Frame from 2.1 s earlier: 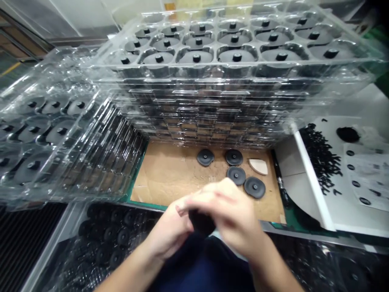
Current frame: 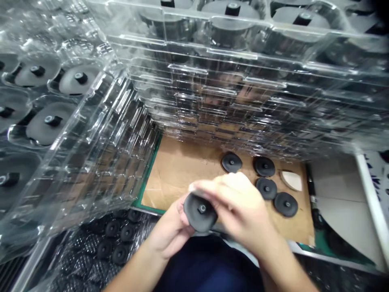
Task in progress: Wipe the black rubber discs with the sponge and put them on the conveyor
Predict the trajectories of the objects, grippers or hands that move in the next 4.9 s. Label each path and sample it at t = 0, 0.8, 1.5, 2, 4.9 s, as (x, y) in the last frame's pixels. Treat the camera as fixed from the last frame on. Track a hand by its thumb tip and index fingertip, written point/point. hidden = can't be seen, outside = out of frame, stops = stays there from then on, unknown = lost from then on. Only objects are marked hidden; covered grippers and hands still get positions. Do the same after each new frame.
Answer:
black rubber disc: (201, 211) (199, 257) (238, 290) outside hidden
white wedge sponge: (193, 188) (211, 194) stops
left hand: (192, 221)/(207, 194) (171, 248)/(213, 233) (228, 284)/(206, 212) outside/(219, 211) (196, 186)/(198, 179)
right hand: (214, 196)/(199, 190) (220, 220)/(210, 217) (245, 266)/(237, 239) outside/(235, 278) (351, 189)/(317, 165)

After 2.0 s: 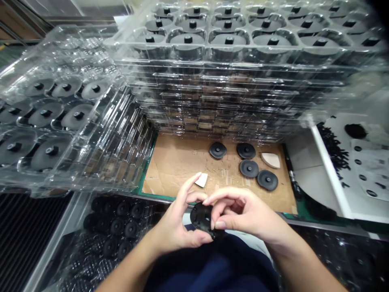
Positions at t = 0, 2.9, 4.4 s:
left hand: (209, 239)/(199, 174) (185, 167)/(186, 162) (199, 202)/(203, 178)
right hand: (213, 227)/(205, 206) (279, 139)/(257, 127) (206, 208)/(212, 173)

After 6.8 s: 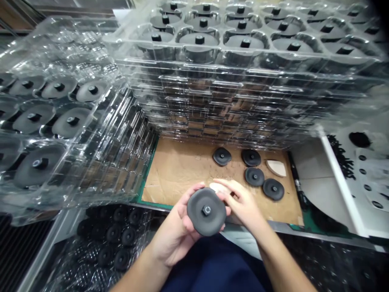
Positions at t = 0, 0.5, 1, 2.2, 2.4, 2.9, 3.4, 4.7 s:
white wedge sponge: (218, 189) (222, 185) (234, 189) (223, 190) (222, 190) (219, 200) (204, 218) (206, 237)
black rubber disc: (206, 211) (194, 190) (208, 200) (211, 224) (211, 228) (208, 220) (217, 238) (208, 217)
left hand: (195, 223)/(203, 185) (184, 200)/(194, 175) (201, 207)/(205, 180) unknown
right hand: (223, 186)/(216, 179) (219, 193)/(215, 182) (232, 194)/(224, 182) (219, 214)/(201, 219) (224, 189)/(216, 174) (219, 206)/(215, 196) (238, 223)/(213, 221) (213, 232)/(196, 222)

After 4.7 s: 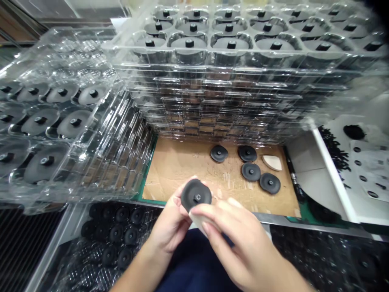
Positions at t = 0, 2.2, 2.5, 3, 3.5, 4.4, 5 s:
white wedge sponge: (199, 221) (194, 186) (203, 179) (227, 183) (187, 201) (245, 198) (236, 188)
black rubber disc: (196, 198) (207, 208) (203, 199) (196, 194) (199, 198) (205, 204) (211, 196)
left hand: (206, 207)/(203, 181) (210, 210)/(217, 199) (200, 213)/(207, 186) (198, 208)/(195, 176) unknown
right hand: (205, 217)/(190, 208) (214, 198)/(195, 196) (215, 185)/(202, 179) (224, 188)/(217, 177) (208, 212)/(191, 202) (245, 201)/(239, 190) (237, 193)/(221, 188)

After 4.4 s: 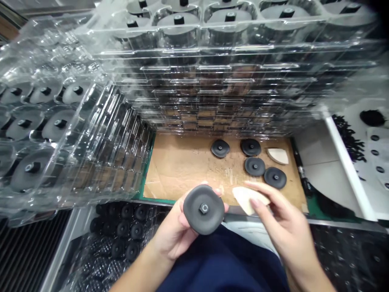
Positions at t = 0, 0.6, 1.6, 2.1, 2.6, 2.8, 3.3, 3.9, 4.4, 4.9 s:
white wedge sponge: (248, 199) (237, 190) (221, 222) (233, 200) (198, 200) (211, 195) (193, 200) (201, 181) (229, 190) (204, 229)
black rubber disc: (204, 209) (211, 198) (211, 199) (219, 210) (216, 230) (206, 227) (201, 220) (193, 206) (203, 200) (202, 206)
left hand: (199, 216)/(208, 185) (209, 197)/(209, 177) (222, 210)/(212, 179) (224, 226)/(217, 185) (212, 212)/(225, 209) (209, 225)/(224, 207) (202, 225)/(214, 199) (191, 223)/(195, 186) (202, 215)/(198, 180) (205, 214)/(203, 183)
right hand: (248, 202)/(242, 190) (238, 196)/(221, 190) (218, 214)/(202, 211) (249, 205)/(230, 195) (215, 208)/(200, 210) (217, 193)/(208, 192) (203, 212)/(181, 211) (210, 188)/(194, 187) (230, 193)/(219, 181) (214, 221)/(196, 213)

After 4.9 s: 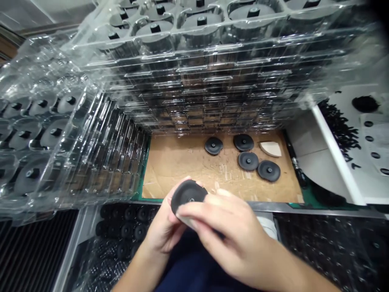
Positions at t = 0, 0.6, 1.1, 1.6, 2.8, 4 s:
white wedge sponge: (187, 220) (219, 178) (236, 190) hidden hidden (196, 176)
black rubber disc: (190, 200) (196, 208) (199, 214) (205, 233) (199, 189) (168, 195)
left hand: (191, 207)/(193, 179) (187, 212)/(204, 187) (199, 218)/(210, 194) (211, 216)/(223, 217) (204, 204)/(206, 186) (173, 210)/(150, 168)
right hand: (197, 212)/(181, 206) (224, 176)/(213, 173) (235, 190)/(227, 179) (208, 226)/(188, 230) (200, 210)/(184, 199) (200, 192)/(192, 184)

